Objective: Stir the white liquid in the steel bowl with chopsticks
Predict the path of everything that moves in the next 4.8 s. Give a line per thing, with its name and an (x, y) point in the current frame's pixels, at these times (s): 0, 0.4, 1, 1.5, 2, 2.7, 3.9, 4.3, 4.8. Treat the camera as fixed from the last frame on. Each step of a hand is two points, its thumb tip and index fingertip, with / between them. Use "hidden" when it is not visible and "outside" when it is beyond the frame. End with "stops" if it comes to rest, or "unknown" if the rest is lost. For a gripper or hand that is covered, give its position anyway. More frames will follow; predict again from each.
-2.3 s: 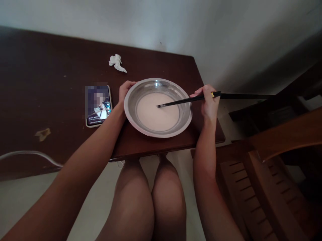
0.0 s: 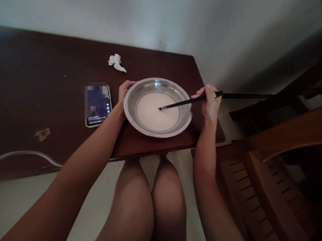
right hand: (210, 84)/(195, 95) (208, 84)/(195, 94) (206, 85)/(194, 95) (205, 86)/(193, 96) (203, 86)/(193, 97) (202, 86)/(193, 96) (209, 85)/(195, 95) (210, 86)/(196, 96) (202, 87)/(192, 96)

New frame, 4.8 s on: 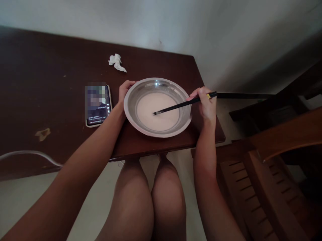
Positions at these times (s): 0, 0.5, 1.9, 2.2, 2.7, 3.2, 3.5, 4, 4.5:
pair of black chopsticks: (186, 103) (185, 99) (191, 102) (191, 98) (194, 101) (189, 103) (192, 99) (190, 103) (184, 102)
right hand: (202, 87)/(193, 96) (201, 86)/(192, 96) (210, 85)/(195, 95) (211, 84)/(196, 94) (213, 85)/(196, 94) (208, 86)/(194, 96) (209, 86)/(195, 94) (206, 86)/(194, 96) (200, 88)/(190, 97)

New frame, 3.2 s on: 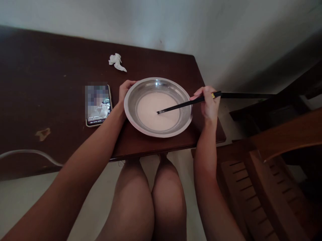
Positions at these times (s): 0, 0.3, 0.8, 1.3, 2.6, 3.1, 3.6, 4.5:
right hand: (208, 86)/(195, 96) (210, 86)/(195, 94) (207, 86)/(194, 96) (201, 88)/(191, 97) (210, 85)/(195, 94) (211, 84)/(195, 95) (202, 87)/(192, 95) (206, 86)/(193, 94)

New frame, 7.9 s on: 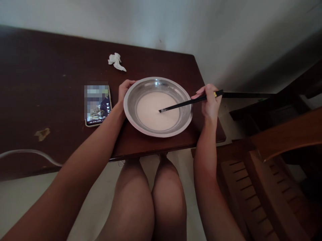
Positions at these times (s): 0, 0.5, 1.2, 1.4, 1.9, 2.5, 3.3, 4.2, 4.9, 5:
pair of black chopsticks: (191, 102) (185, 101) (187, 102) (189, 97) (194, 99) (185, 99) (186, 98) (192, 99) (190, 97) (192, 100)
right hand: (211, 84)/(196, 93) (203, 86)/(193, 94) (203, 86)/(193, 95) (209, 84)/(195, 92) (213, 83)/(197, 93) (205, 84)/(193, 94) (205, 85)/(193, 94) (211, 84)/(195, 93) stops

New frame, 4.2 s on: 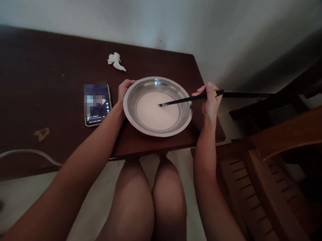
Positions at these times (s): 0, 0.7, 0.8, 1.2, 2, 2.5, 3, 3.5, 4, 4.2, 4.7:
pair of black chopsticks: (192, 98) (189, 97) (191, 100) (192, 100) (190, 101) (184, 101) (189, 97) (192, 100) (185, 102) (191, 97) (190, 101)
right hand: (210, 84)/(195, 93) (207, 83)/(194, 93) (209, 84)/(194, 93) (211, 84)/(195, 94) (208, 84)/(194, 94) (202, 85)/(192, 95) (209, 84)/(194, 93) (210, 84)/(195, 93) (206, 86)/(193, 95) (212, 84)/(195, 92) (208, 84)/(194, 93)

